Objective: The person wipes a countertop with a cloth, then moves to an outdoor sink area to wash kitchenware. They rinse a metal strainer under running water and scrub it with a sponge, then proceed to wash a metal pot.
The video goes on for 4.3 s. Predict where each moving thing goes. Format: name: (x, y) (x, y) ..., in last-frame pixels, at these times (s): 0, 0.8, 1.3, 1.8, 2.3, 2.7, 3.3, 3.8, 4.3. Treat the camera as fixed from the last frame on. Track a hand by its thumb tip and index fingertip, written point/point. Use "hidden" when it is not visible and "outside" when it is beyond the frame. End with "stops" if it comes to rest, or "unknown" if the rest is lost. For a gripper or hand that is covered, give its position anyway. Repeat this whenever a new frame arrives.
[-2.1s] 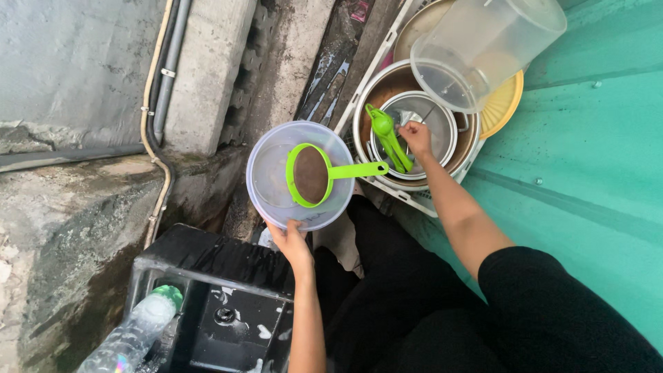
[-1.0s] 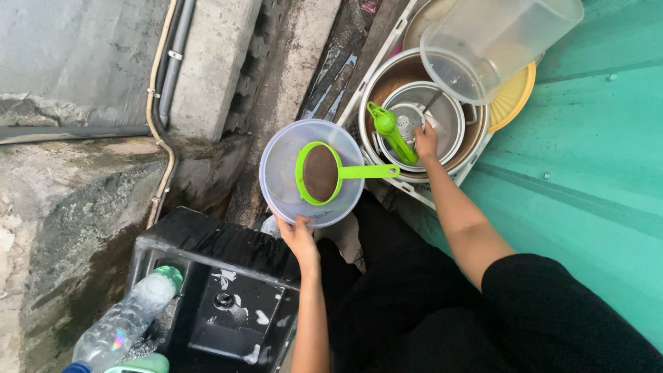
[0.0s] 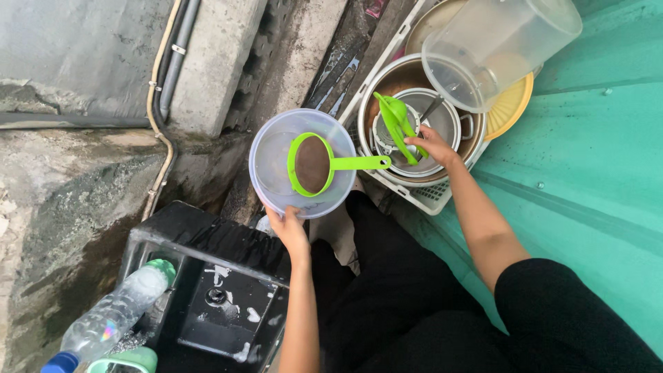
translucent plastic bowl: (302, 164) (281, 158) (125, 272) outside (135, 286) (195, 205) (241, 159) (245, 174) (237, 184)
green plastic sieve: (320, 165) (310, 152) (208, 190) (158, 275) (214, 236) (247, 201) (284, 168) (284, 182) (280, 185)
green citrus squeezer: (397, 126) (441, 114) (372, 196) (247, 303) (214, 317) (219, 316) stops
small metal cone strainer: (399, 124) (415, 130) (329, 254) hidden hidden hidden hidden hidden hidden
metal funnel bowl: (397, 133) (413, 148) (345, 218) (238, 302) (254, 294) (253, 303) stops
two-handled metal pot: (423, 130) (423, 130) (423, 130) (423, 130) (423, 130) (423, 130) (416, 133) (420, 134) (407, 143)
left hand: (292, 209)/(267, 192) (280, 207)/(255, 190) (176, 260)/(131, 231) (140, 315)/(91, 285) (187, 295)/(139, 271) (214, 258)/(163, 239) (247, 224)/(198, 202) (248, 233)/(201, 212) (244, 240)/(195, 218)
right hand: (406, 141)/(404, 132) (444, 136)/(436, 116) (385, 215)/(362, 188) (242, 317)/(233, 297) (235, 339)/(231, 321) (423, 173)/(405, 154) (396, 180)/(400, 166) (415, 165)/(417, 153) (406, 181)/(413, 165)

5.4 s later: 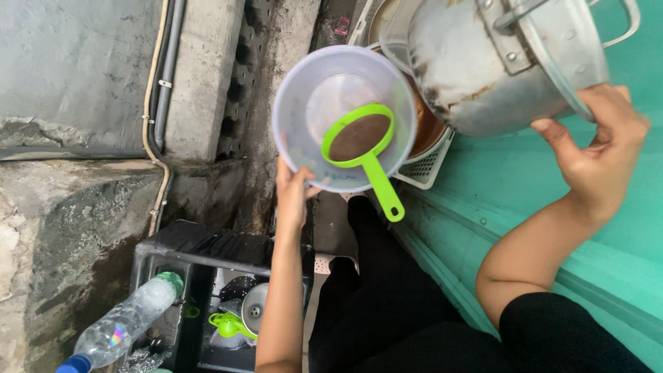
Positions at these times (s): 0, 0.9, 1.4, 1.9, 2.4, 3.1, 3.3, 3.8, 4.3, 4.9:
translucent plastic bowl: (344, 118) (346, 199) (347, 243) stops
green plastic sieve: (362, 143) (393, 174) stops
green citrus squeezer: (233, 325) (233, 325) (233, 340) (236, 308) outside outside outside outside outside outside
small metal cone strainer: hidden (196, 347) (208, 358) (225, 316) outside outside (209, 341) (225, 332) outside (194, 331)
metal funnel bowl: (257, 309) (257, 309) (263, 311) (274, 282) outside (263, 343) (257, 309) (242, 346) (249, 355) (249, 355)
two-handled metal pot: (508, 57) (337, 121) (243, 285) (246, 312) (229, 344) (240, 302) (239, 317) (244, 324) stops
ladle with teal handle: hidden (275, 108) (162, 369) outside outside (187, 351) outside outside stops
small plastic measuring cup: hidden (356, 119) (263, 257) (270, 280) (260, 309) hidden hidden hidden hidden hidden
left hand: (310, 176)/(287, 140) (341, 153)/(335, 141) (252, 313)/(231, 323) (266, 286)/(255, 280) outside (245, 330)/(252, 315) (245, 300)/(248, 291) (239, 298)/(249, 282) (230, 324)/(225, 317) (189, 306)/(192, 287)
right hand: (528, 126)/(557, 106) (418, 169)/(394, 173) (319, 279)/(300, 296) (308, 312)/(294, 325) (298, 345)/(278, 360) (293, 311)/(281, 315) (292, 326)/(278, 330) (259, 368)/(252, 359) unknown

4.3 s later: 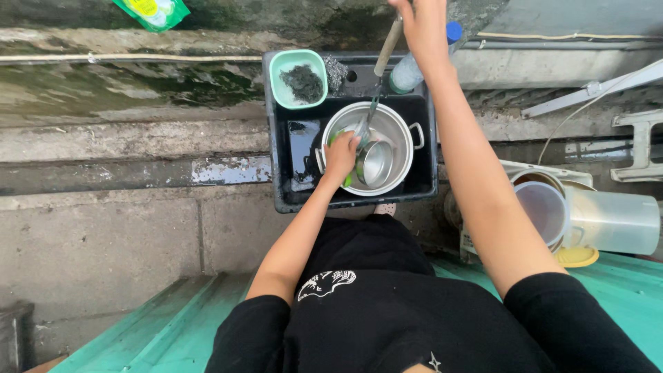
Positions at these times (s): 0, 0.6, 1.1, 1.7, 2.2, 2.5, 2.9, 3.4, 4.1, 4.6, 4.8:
small metal cone strainer: (357, 135) (371, 110) (372, 115) (366, 139) (372, 127) (373, 123) (364, 120) (362, 114) (369, 111) stops
left hand: (357, 139)/(353, 133) (353, 98)/(361, 97) (352, 104)/(353, 102) (352, 120)/(355, 119) (346, 104)/(350, 100) (352, 102)/(351, 97) (345, 100)/(355, 101) (342, 104)/(361, 100) (341, 101)/(363, 99) (340, 104)/(357, 105) (340, 105)/(354, 107)

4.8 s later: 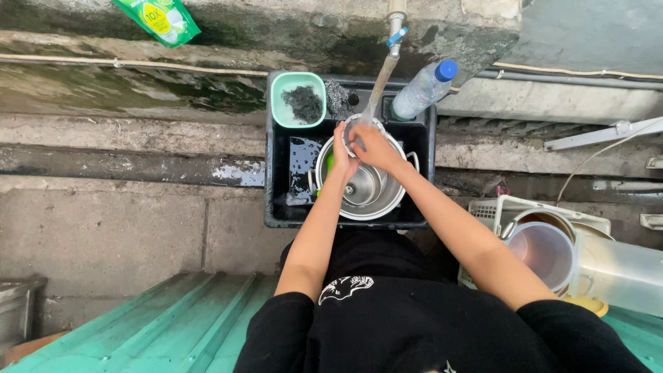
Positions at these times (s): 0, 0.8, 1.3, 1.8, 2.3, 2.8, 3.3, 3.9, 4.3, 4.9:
left hand: (341, 126)/(356, 128) (346, 133)/(354, 131) (349, 139)/(346, 135) (349, 134)/(348, 128) (347, 130)/(345, 131) (347, 132)/(350, 124) (345, 126)/(350, 117) (337, 128)/(348, 134) (343, 130)/(348, 119) (343, 130)/(344, 118)
right hand: (356, 147)/(355, 139) (360, 141)/(355, 132) (374, 133)/(380, 135) (384, 141)/(383, 140) (386, 139)/(383, 142) (389, 142)/(386, 142) (378, 143)/(374, 136) (381, 140)/(381, 123) (389, 144)/(384, 123) (385, 134)/(381, 120)

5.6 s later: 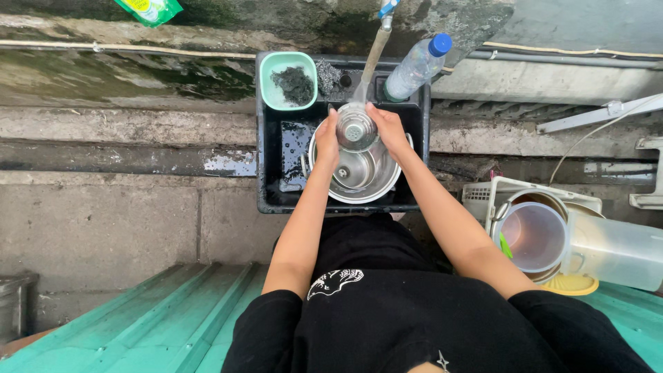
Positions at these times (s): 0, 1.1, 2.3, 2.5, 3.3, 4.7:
small metal cone strainer: (355, 127) (345, 125) (366, 124) (370, 125) (357, 120) (342, 133)
left hand: (332, 113)/(342, 114) (317, 120)/(331, 118) (342, 121)/(349, 114) (347, 121)/(352, 113) (336, 120)/(345, 118) (353, 134)/(336, 124)
right hand: (369, 108)/(358, 114) (368, 115)/(361, 116) (388, 119)/(378, 117) (390, 123)/(380, 121) (373, 107)/(362, 106) (320, 68)/(311, 55)

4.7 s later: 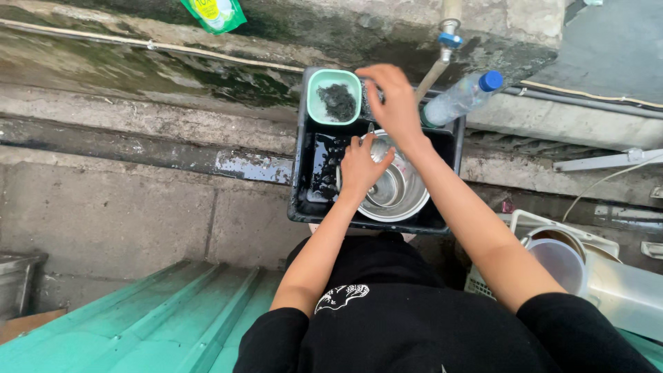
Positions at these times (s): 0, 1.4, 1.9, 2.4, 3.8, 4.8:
dark scouring sponge: (338, 102) (387, 149) (391, 143) (393, 139) (401, 134) (396, 163)
left hand: (391, 150)/(374, 139) (365, 131)/(380, 136) (369, 129)/(389, 135) (366, 133)/(384, 134) (367, 124)/(385, 125) (377, 131)/(394, 139)
right hand: (373, 85)/(367, 72) (381, 158)/(383, 142) (381, 150)/(386, 135) (382, 142)/(386, 129) (394, 137)/(399, 123) (389, 169)/(388, 157)

